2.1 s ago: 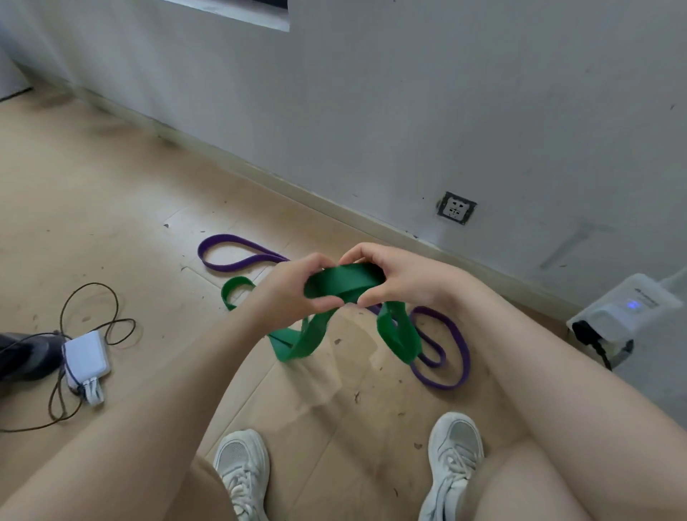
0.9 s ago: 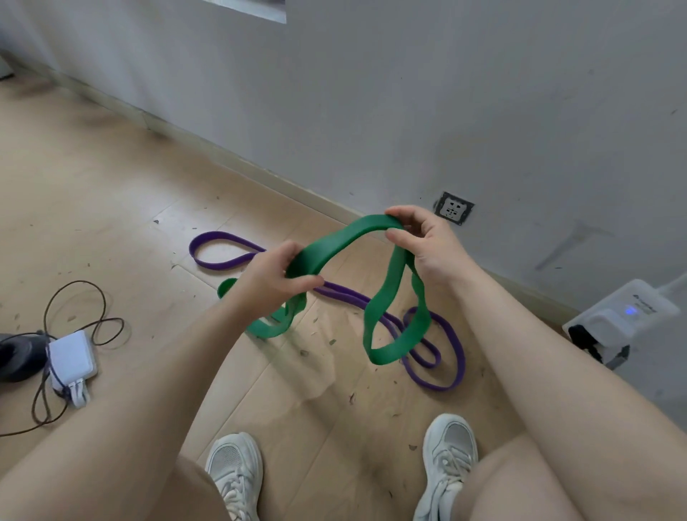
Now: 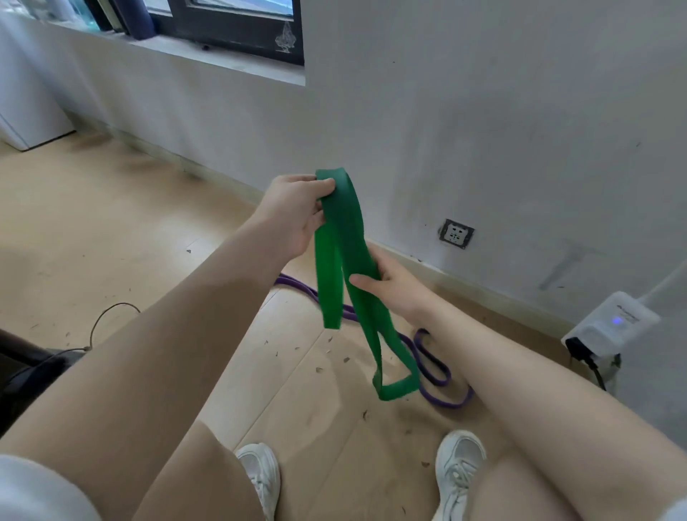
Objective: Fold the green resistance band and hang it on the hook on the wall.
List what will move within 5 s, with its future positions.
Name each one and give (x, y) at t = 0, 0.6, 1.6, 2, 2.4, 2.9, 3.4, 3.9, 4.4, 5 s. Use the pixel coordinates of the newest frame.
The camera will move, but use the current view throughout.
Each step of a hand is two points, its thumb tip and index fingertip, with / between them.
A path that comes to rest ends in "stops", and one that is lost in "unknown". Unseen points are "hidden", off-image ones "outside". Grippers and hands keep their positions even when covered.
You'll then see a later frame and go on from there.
green resistance band: (346, 220) (347, 259) (336, 183) (348, 210) (374, 202) (357, 254) (345, 244) (351, 244) (354, 251) (348, 242)
left hand: (333, 186)/(338, 185) (322, 227)/(339, 239) (317, 210)/(340, 182) (321, 240)/(322, 221) (358, 260)/(365, 238) (355, 270)/(358, 246) (367, 257)/(356, 218) (371, 184)/(356, 180) (360, 207)/(336, 193) (340, 272)/(333, 240)
right hand: (351, 275)/(344, 243) (348, 246)/(345, 247) (341, 229)/(345, 214) (368, 229)/(369, 220) (371, 214)/(378, 204) (352, 203)/(359, 188) (375, 189)/(378, 175) (327, 283)/(342, 252) (353, 251)/(385, 235) (365, 231)/(373, 218)

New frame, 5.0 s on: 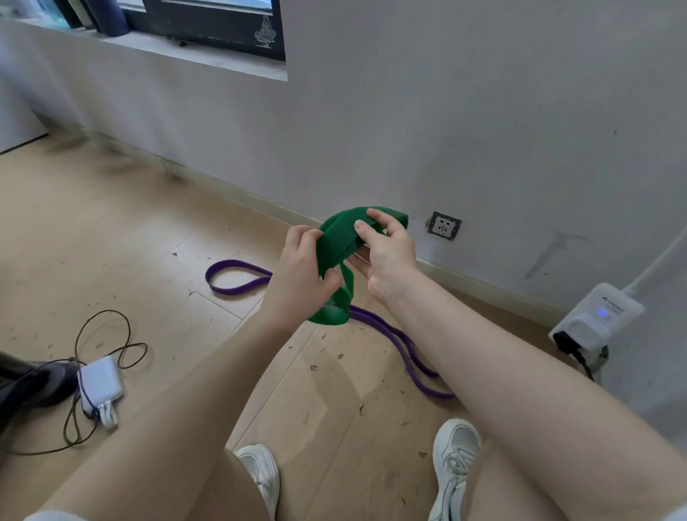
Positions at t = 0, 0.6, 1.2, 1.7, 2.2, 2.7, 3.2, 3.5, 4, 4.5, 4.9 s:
green resistance band: (338, 236) (338, 220) (339, 233) (349, 233) (335, 205) (370, 160) outside outside outside outside outside
left hand: (332, 267)/(323, 236) (327, 244)/(331, 219) (331, 250)/(326, 223) (342, 262)/(344, 232) (344, 232)/(331, 208) (368, 176)/(379, 145) outside outside outside outside outside
right hand: (356, 225)/(363, 211) (329, 235)/(366, 216) (354, 252)/(371, 241) (362, 241)/(380, 237) (351, 250)/(343, 225) (367, 184)/(384, 155) outside outside outside outside outside

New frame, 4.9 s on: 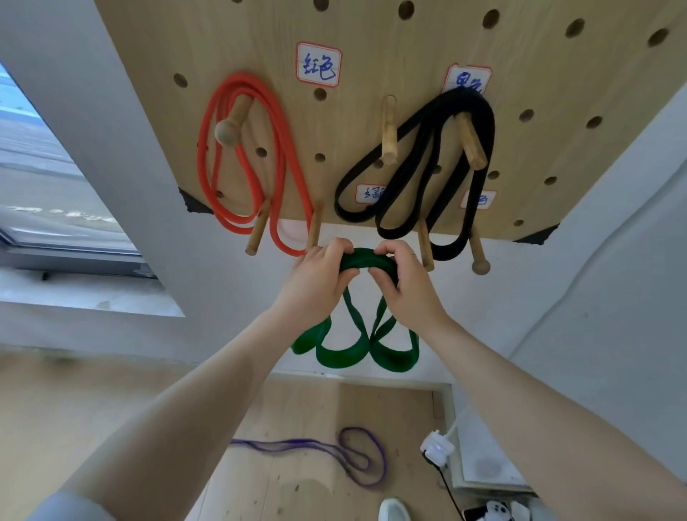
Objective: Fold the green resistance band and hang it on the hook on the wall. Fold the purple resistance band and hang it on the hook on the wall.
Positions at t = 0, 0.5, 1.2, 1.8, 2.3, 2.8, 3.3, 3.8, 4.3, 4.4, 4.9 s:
green resistance band: (365, 259) (323, 230) (317, 238) (373, 234) (403, 232) (394, 228) (408, 240) (403, 240) stops
left hand: (356, 261)/(351, 244) (308, 228)/(307, 220) (307, 243)/(301, 230) (364, 235)/(362, 216) (406, 232)/(405, 214) (399, 228)/(395, 211) (408, 247)/(412, 220) (412, 250)/(419, 213) (391, 259)/(398, 231) (369, 282)/(376, 265) (251, 434)/(257, 417)
right hand: (369, 267)/(372, 253) (328, 232)/(328, 219) (319, 241)/(318, 230) (381, 236)/(379, 224) (427, 234)/(427, 220) (422, 226)/(421, 208) (467, 218)/(486, 217) (459, 193)/(468, 194) (453, 227)/(489, 198) (448, 251)/(452, 219) (300, 417)/(293, 417)

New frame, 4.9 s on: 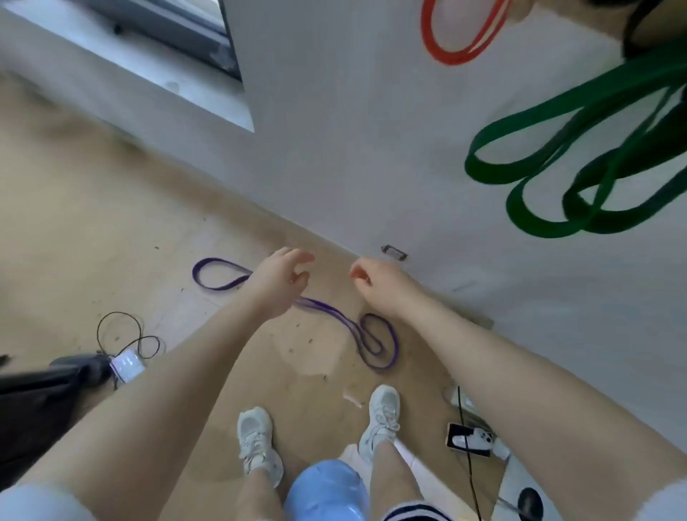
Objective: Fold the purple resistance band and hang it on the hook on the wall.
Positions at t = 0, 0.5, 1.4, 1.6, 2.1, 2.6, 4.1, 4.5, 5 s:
purple resistance band: (322, 307) (322, 307) (310, 323) (307, 332) (308, 358) (328, 365) (316, 341) (303, 359) (304, 348)
left hand: (303, 271)/(312, 257) (293, 318)/(296, 313) (318, 337)/(323, 334) (303, 342)/(309, 341) (297, 367)/(298, 367) (321, 379)/(324, 369) (301, 371)/(302, 359) (305, 368)/(307, 351) (294, 365)/(298, 350)
right hand: (360, 277)/(350, 275) (345, 331)/(346, 330) (310, 325)/(312, 323) (303, 328)/(304, 326) (316, 362)/(312, 357) (335, 374)/(329, 374) (334, 347)/(325, 341) (319, 380)/(313, 346) (316, 365)/(311, 349)

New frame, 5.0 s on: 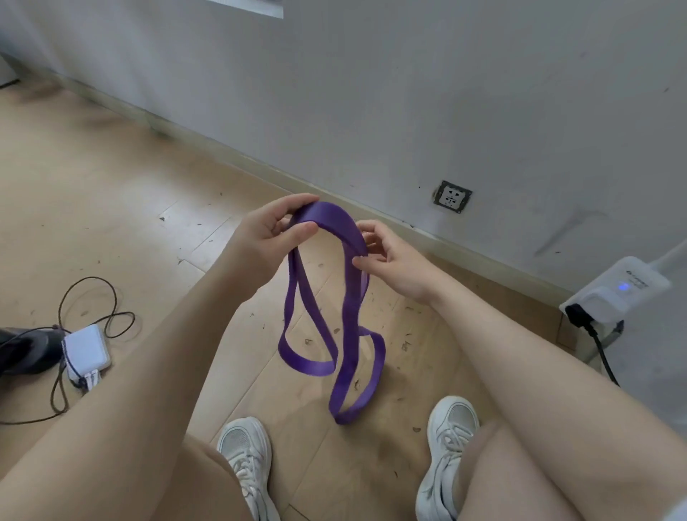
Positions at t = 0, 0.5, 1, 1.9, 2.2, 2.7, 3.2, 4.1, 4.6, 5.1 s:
purple resistance band: (331, 217) (349, 163) (353, 140) (353, 264) (333, 195) (351, 267) (336, 253) (354, 232) (333, 273) (337, 256)
left hand: (313, 222)/(322, 197) (306, 214)/(324, 180) (298, 184)/(317, 149) (377, 225)/(374, 186) (347, 224)/(356, 207) (362, 239)/(361, 226) (371, 181)/(339, 190) (353, 273)/(343, 234) (333, 296)/(341, 263) (325, 294)/(320, 263)
right hand: (351, 259)/(343, 234) (355, 177)/(351, 139) (381, 125)/(367, 111) (361, 141)/(349, 114) (362, 157)/(350, 130) (343, 190)/(341, 161) (323, 280)/(335, 257) (373, 222)/(377, 224) (352, 270)/(348, 238) (342, 269)/(343, 251)

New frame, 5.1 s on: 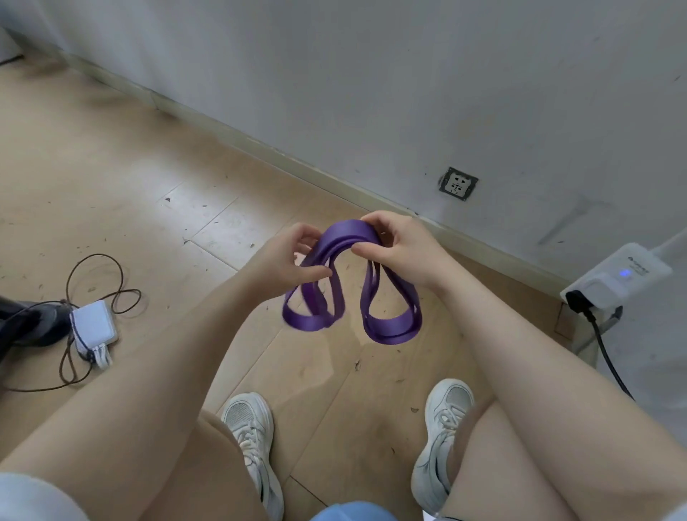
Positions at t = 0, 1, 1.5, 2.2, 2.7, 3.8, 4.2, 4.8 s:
purple resistance band: (346, 233) (358, 231) (357, 222) (380, 156) outside hidden hidden hidden
left hand: (332, 270)/(328, 240) (331, 265)/(357, 239) (347, 252)/(348, 238) (394, 170)/(381, 128) outside unknown
right hand: (350, 246)/(351, 228) (368, 244)/(360, 224) (376, 226)/(368, 214) (389, 193)/(403, 145) outside unknown

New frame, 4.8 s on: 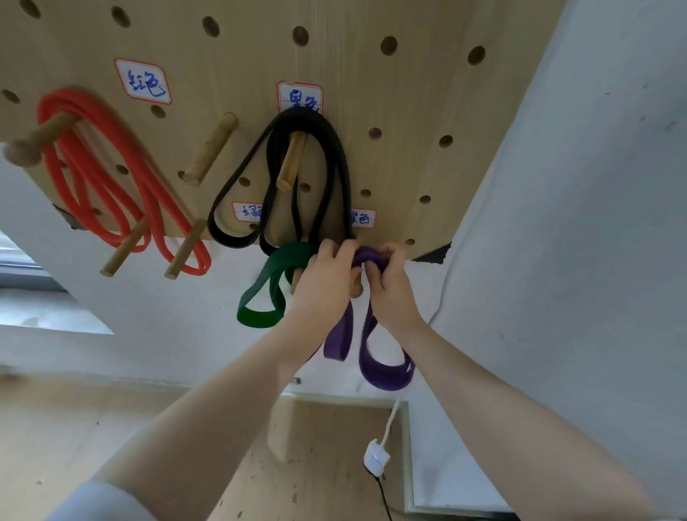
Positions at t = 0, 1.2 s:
purple resistance band: (368, 256) (358, 242)
left hand: (355, 263)/(352, 242) (340, 251)/(340, 237)

